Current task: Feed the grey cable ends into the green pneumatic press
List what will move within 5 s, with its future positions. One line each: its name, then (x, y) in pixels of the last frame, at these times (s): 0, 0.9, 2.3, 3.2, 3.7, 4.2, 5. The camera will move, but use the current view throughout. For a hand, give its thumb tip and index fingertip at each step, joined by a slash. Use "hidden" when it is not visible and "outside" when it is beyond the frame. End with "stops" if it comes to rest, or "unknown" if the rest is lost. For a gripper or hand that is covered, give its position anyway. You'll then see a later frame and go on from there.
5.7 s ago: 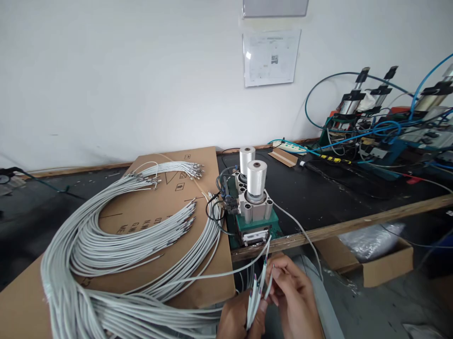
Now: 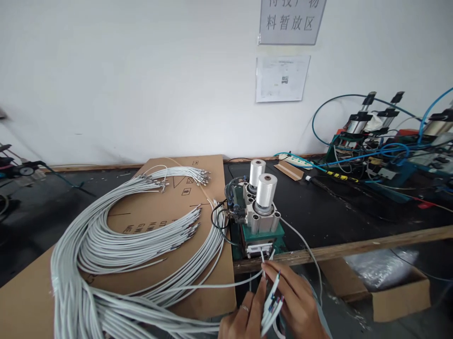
bunch of grey cable ends: hidden (269, 300) (267, 299) hidden hidden (256, 319) (244, 308)
single grey cable: (263, 265) (264, 263) (265, 263) (269, 273) (277, 291) hidden hidden
right hand: (279, 287)/(264, 270) (280, 277)/(264, 263) (279, 274)/(263, 262) (290, 299)/(269, 284) outside/(277, 306) (288, 310)/(277, 305) (264, 310)/outside

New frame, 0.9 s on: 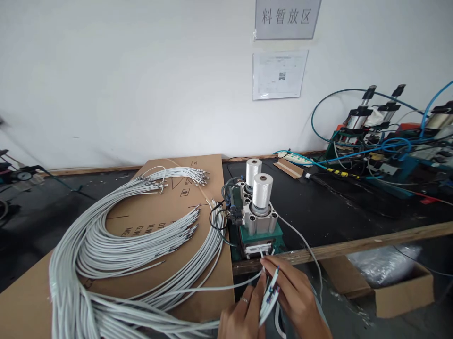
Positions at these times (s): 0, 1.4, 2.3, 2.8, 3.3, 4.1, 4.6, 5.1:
bunch of grey cable ends: (268, 301) (266, 300) hidden hidden (254, 322) (243, 311) (249, 309) (258, 314)
single grey cable: (263, 264) (263, 264) (268, 275) (275, 294) hidden hidden hidden hidden
single grey cable: hidden hidden hidden hidden hidden (268, 333) (264, 333) outside
right hand: (279, 278)/(263, 264) (279, 275)/(261, 263) (289, 300)/(268, 286) outside/(275, 309) (287, 313)/(276, 307) (262, 313)/outside (262, 320)/outside (264, 313)/outside

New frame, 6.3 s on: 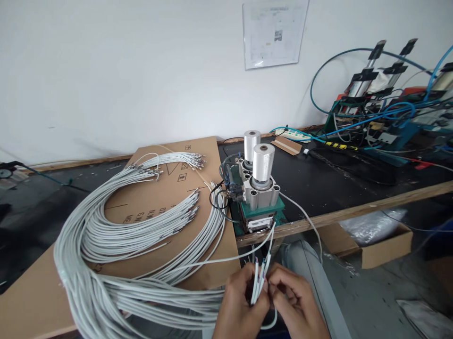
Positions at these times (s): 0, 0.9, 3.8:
single grey cable: (275, 311) (274, 314) (267, 247)
right hand: (268, 282)/(275, 308) (268, 284)/(271, 309) (270, 237)/(257, 227)

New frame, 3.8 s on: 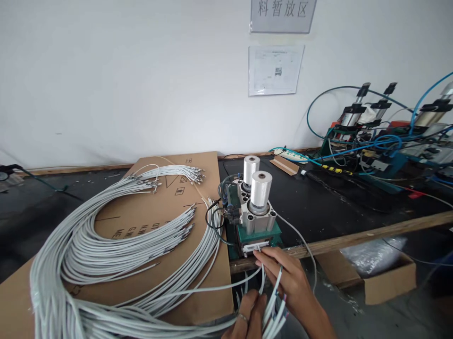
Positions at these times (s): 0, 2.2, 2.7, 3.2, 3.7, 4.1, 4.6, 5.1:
bunch of grey cable ends: hidden (245, 324) (239, 317) (243, 315) (251, 317) (253, 314) (250, 312) (244, 312)
single grey cable: hidden (275, 316) outside outside outside outside outside outside
right hand: (266, 264)/(253, 252) (274, 288)/(277, 314) (263, 316)/outside (261, 328)/outside (265, 330)/outside (264, 329)/outside (262, 320)/outside (261, 315)/outside

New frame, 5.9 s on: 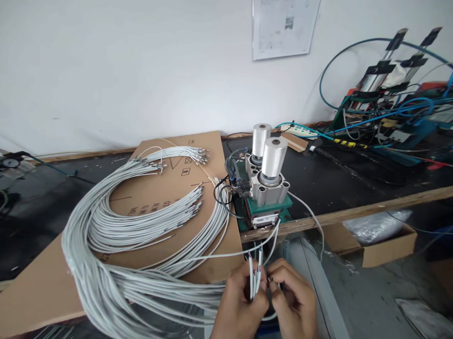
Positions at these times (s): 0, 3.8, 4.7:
bunch of grey cable ends: (255, 277) hidden (274, 265)
single grey cable: (272, 303) (270, 241) (271, 240)
right hand: (272, 278)/(273, 300) (274, 237)/(263, 227) (275, 236)/(264, 227)

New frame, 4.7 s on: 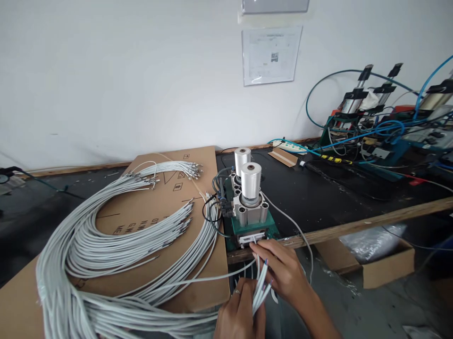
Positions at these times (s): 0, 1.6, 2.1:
bunch of grey cable ends: (260, 290) (249, 310) (254, 308)
left hand: (257, 295)/(260, 289) (255, 308)/(258, 308) (253, 304)/(258, 309)
right hand: (261, 258)/(250, 247) (287, 304)/(268, 288) (269, 277)/(265, 280)

